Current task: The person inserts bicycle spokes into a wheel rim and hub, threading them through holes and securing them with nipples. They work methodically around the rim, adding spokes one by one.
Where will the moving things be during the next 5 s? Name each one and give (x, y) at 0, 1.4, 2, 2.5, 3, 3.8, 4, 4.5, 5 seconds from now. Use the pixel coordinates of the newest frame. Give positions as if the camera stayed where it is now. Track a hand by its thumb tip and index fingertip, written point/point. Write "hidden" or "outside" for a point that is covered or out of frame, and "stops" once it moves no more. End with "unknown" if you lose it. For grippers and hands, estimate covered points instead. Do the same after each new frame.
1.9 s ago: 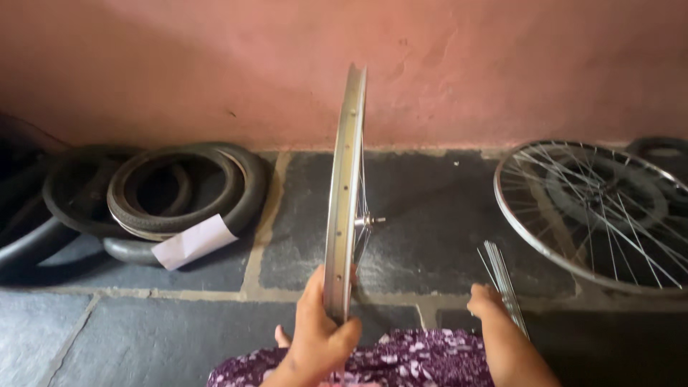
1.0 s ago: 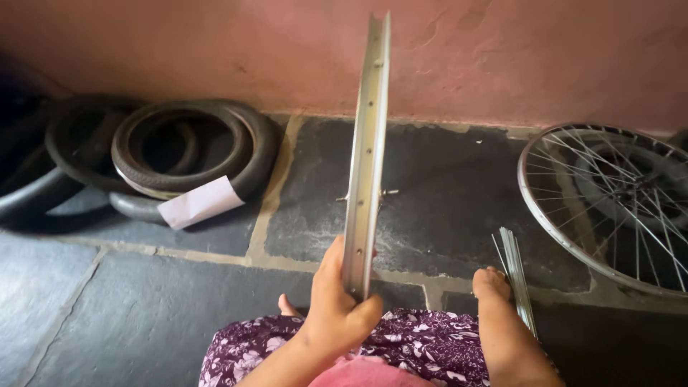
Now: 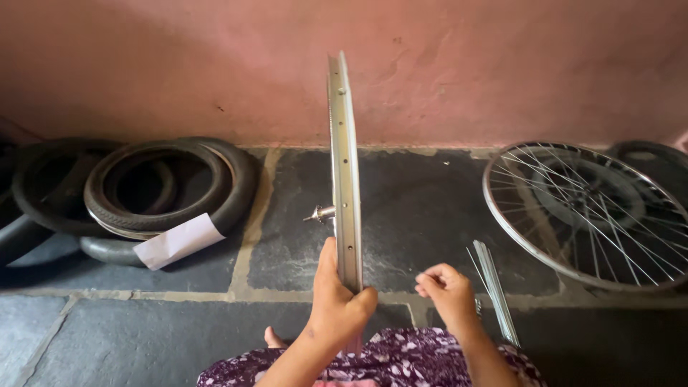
partly laced silver bicycle wheel: (344, 199) (369, 293) (367, 298) (368, 296) (367, 295) (370, 303) stops
left hand: (363, 286)/(355, 256) outside/(400, 338) outside/(399, 343) outside/(400, 341) outside/(397, 344) outside/(400, 350) outside/(401, 358) outside/(392, 360) outside/(394, 365)
right hand: (421, 277)/(422, 276) (407, 374)/(414, 378) (406, 376)/(406, 380) (406, 376)/(403, 380) (405, 381)/(398, 382) outside outside outside (419, 372)/(413, 367)

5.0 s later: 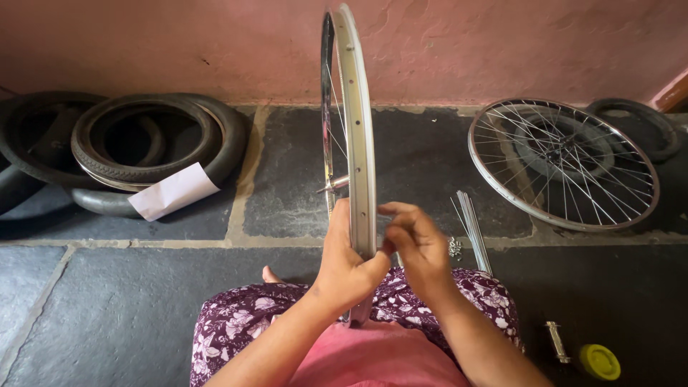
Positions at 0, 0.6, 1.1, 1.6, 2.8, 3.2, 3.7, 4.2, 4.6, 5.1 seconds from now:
partly laced silver bicycle wheel: (350, 167) (350, 173) (360, 169) (355, 166) (329, 170) (330, 167) (328, 171) (333, 168) (337, 166) (344, 168)
small metal spoke nipple: hidden hidden hidden (417, 194) (351, 201) hidden hidden hidden hidden (354, 216)
left hand: (376, 251)/(371, 212) (373, 256)/(370, 218) (377, 252)/(376, 200) (380, 236)/(373, 203) (374, 232)/(359, 200) (379, 223)/(362, 202) (371, 233)/(361, 204) (370, 230)/(360, 201) (376, 229)/(361, 204) (375, 236)/(364, 203)
right hand: (391, 224)/(386, 221) (362, 203)/(359, 186) (353, 209)/(350, 196) (420, 199)/(422, 191) (353, 200)/(351, 189) (354, 211)/(352, 203) (353, 218)/(347, 203) (347, 212)/(345, 198) (349, 215)/(349, 204) (351, 229)/(357, 208)

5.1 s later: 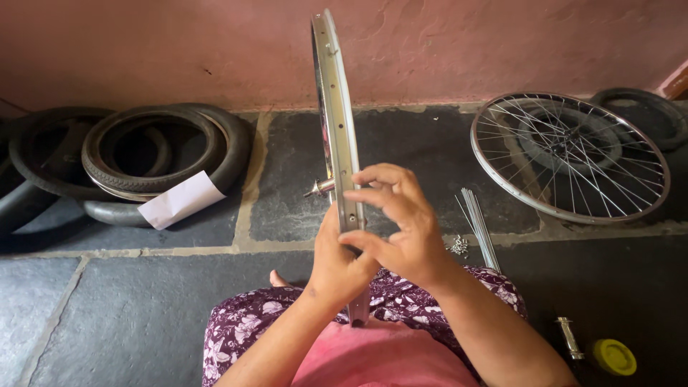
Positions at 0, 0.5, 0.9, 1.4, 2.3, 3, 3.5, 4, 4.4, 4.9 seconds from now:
partly laced silver bicycle wheel: (341, 170) (345, 169) (343, 169) (312, 177) (324, 138) (336, 177) (335, 179) (337, 180) (338, 177) (352, 143)
small metal spoke nipple: (351, 218) (323, 225) (302, 231) (279, 236) hidden (334, 98) (334, 63) (339, 67) (338, 67) hidden
thin steel spoke: hidden hidden hidden (345, 202) (354, 195) (364, 207) (361, 207) (358, 207) hidden hidden
left hand: (376, 238)/(362, 205) (375, 244)/(365, 206) (369, 248)/(362, 211) (301, 271)/(304, 240) (333, 206)/(316, 184) (354, 233)/(339, 216) (355, 243)/(337, 238) (358, 241)/(339, 237) (352, 265)/(351, 238) (342, 172)/(342, 157)
right hand: (350, 232)/(354, 211) (350, 229)/(350, 220) (349, 235)/(354, 228) (344, 199)/(352, 204) (352, 203)/(355, 212) (366, 198)/(362, 207) (348, 202)/(340, 205) (351, 205)/(344, 212) (345, 218)/(339, 226) (451, 224)/(451, 221)

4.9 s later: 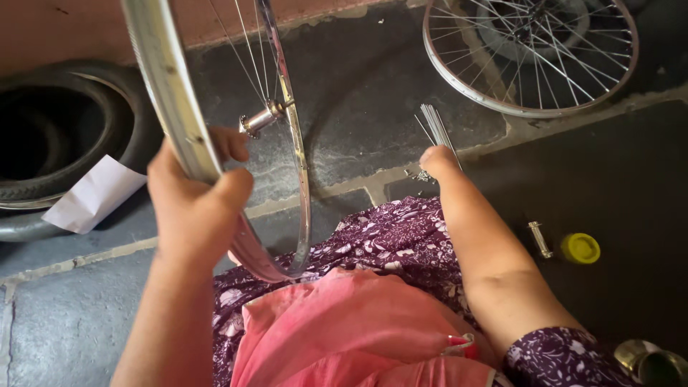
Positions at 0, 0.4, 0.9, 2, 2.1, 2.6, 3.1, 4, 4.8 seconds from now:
partly laced silver bicycle wheel: (237, 120) (239, 63) (224, 69) (248, 181) (249, 184) (241, 176) (249, 171) (250, 176) (200, 199)
small metal spoke nipple: hidden hidden hidden hidden hidden (248, 310) (263, 303) (262, 310) (204, 316)
left hand: (234, 172)/(229, 147) (246, 116)/(241, 94) (260, 143)/(252, 129) (305, 272)/(286, 240) (306, 272)/(288, 242) (303, 274)/(292, 248) (303, 278)/(290, 252) (304, 279)/(291, 253) (240, 326)/(237, 296)
right hand: (417, 164)/(417, 160) (406, 155)/(403, 150) (386, 130)/(389, 128) (286, 309)/(242, 317) (266, 312)/(243, 320) (254, 307)/(273, 288) (266, 321)/(249, 297) (250, 319)/(261, 310) (284, 180)/(296, 179)

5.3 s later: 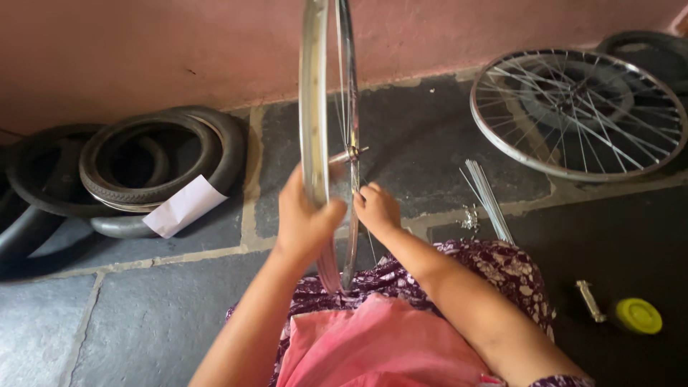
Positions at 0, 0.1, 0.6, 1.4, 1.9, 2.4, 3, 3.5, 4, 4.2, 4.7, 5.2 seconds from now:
partly laced silver bicycle wheel: (329, 145) (330, 132) (341, 135) (334, 167) (327, 166) (334, 167) (346, 165) (330, 165) (352, 161) (366, 161) (356, 163) (342, 165)
small metal spoke nipple: hidden hidden hidden (322, 50) (309, 57) (321, 58) (340, 54) hidden hidden hidden hidden hidden
thin steel spoke: (362, 215) (364, 215) (375, 195) (362, 202) (353, 207) hidden hidden hidden hidden hidden hidden hidden
left hand: (333, 199)/(328, 169) (327, 168)/(301, 133) (357, 207)/(342, 195) (365, 237)/(344, 233) (352, 242)/(335, 241) (362, 247)/(345, 248) (364, 243)/(345, 246) (357, 250)/(327, 204) (369, 257)/(345, 210) (372, 260)/(354, 216) (369, 257)/(342, 216) (365, 260)/(346, 220)
right hand: (353, 190)/(362, 197) (354, 194)/(362, 201) (378, 202)/(374, 213) (354, 186)/(344, 194) (358, 200)/(358, 198) (352, 234)/(348, 217) (348, 238)/(350, 225) (362, 212)/(351, 198) (347, 229)/(347, 209) (357, 232)/(355, 207) (362, 222)/(359, 200) (357, 220)/(354, 187)

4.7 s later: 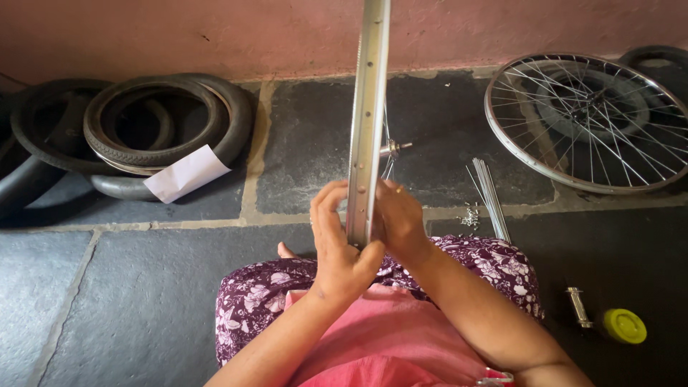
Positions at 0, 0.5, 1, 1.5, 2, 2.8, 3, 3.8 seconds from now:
partly laced silver bicycle wheel: (367, 138) (351, 139) (348, 142) (372, 94) (370, 68) (377, 113) (374, 120) (370, 122)
small metal spoke nipple: hidden hidden hidden hidden hidden (386, 159) (381, 173) (381, 178)
left hand: (368, 235)/(347, 189) (363, 237)/(349, 195) (364, 229)/(361, 180) (368, 155)/(363, 123) (384, 140)/(382, 116) (408, 180)/(398, 162) (408, 190)/(395, 174) (401, 199)/(389, 174)
right hand: (364, 200)/(364, 177) (359, 197)/(360, 163) (372, 207)/(393, 171) (470, 184)/(470, 184) (462, 161)/(464, 168) (391, 163)/(394, 154) (387, 177)/(388, 166) (389, 180)/(395, 171)

